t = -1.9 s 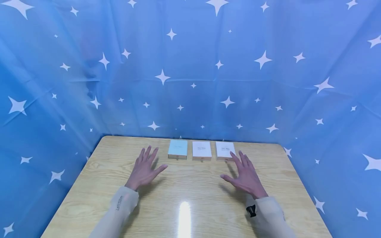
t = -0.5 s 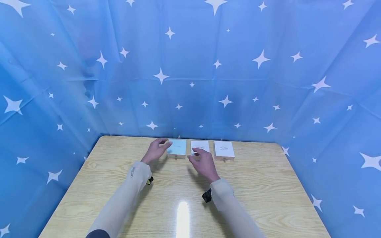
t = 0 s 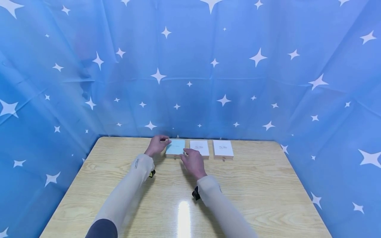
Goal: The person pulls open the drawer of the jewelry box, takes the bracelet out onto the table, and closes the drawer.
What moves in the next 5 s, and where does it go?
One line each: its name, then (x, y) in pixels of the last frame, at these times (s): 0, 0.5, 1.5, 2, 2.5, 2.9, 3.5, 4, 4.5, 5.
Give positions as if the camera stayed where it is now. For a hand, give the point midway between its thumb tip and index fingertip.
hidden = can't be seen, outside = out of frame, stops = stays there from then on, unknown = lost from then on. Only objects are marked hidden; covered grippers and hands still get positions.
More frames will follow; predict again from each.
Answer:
light blue jewelry box: (176, 148) (176, 148) (175, 150) (175, 155) (178, 162) (180, 168) (183, 175) (185, 182) (186, 187) (186, 187)
left hand: (175, 139) (175, 141) (174, 143) (173, 150) (174, 161) (177, 169) (179, 179) (183, 189) (184, 194) (185, 188)
right hand: (186, 152) (185, 154) (185, 153) (187, 156) (192, 162) (195, 165) (197, 169) (199, 174) stops

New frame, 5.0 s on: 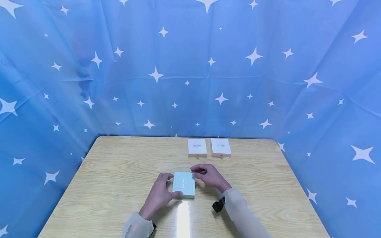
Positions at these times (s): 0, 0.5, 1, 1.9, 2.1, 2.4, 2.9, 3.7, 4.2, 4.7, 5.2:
left hand: (182, 185) (192, 183) stops
right hand: (196, 172) (201, 180) (203, 188) (201, 185) (200, 185) (201, 186) (203, 186) (213, 186) (216, 186) stops

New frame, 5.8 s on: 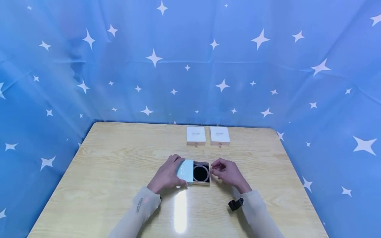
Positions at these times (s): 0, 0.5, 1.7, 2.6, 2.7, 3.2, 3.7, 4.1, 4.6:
pale pink bangle bracelet: (201, 173) (201, 173) (199, 172) (199, 171) (198, 171) (202, 169) (217, 164) (229, 169) (243, 172)
right hand: (216, 170) (203, 173) (200, 175) (200, 174) (201, 174) (203, 170) (216, 164) (229, 168) (243, 170)

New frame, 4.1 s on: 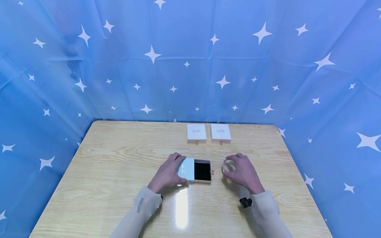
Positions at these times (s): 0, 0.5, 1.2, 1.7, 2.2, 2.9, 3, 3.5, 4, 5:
pale pink bangle bracelet: (230, 167) (244, 170) (249, 170) stops
right hand: (230, 166) (244, 168) (249, 169) (249, 170) (243, 162) (227, 166) (225, 168) (218, 172) (217, 173) (207, 172)

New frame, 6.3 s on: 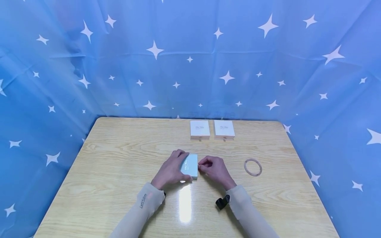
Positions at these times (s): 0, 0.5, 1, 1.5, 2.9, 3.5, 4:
light blue jewelry box: (188, 167) (187, 167) (187, 166) (187, 166) (163, 159) (150, 153) (149, 152)
left hand: (195, 166) (193, 164) (182, 168) (182, 171) (156, 149) (147, 142) (145, 141)
right hand: (203, 167) (205, 157) (202, 157) (201, 159) (178, 165) (164, 161) (163, 161)

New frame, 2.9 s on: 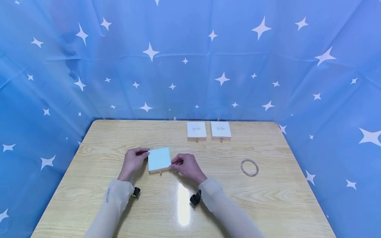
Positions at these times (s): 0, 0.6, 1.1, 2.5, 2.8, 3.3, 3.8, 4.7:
light blue jewelry box: (160, 160) (147, 155) stops
left hand: (153, 151) (143, 144) (142, 143) (168, 134) (180, 132) (190, 126) (194, 122) (193, 126)
right hand: (175, 166) (161, 163) (160, 162) (180, 150) (188, 143) (204, 135) (208, 133) (209, 136)

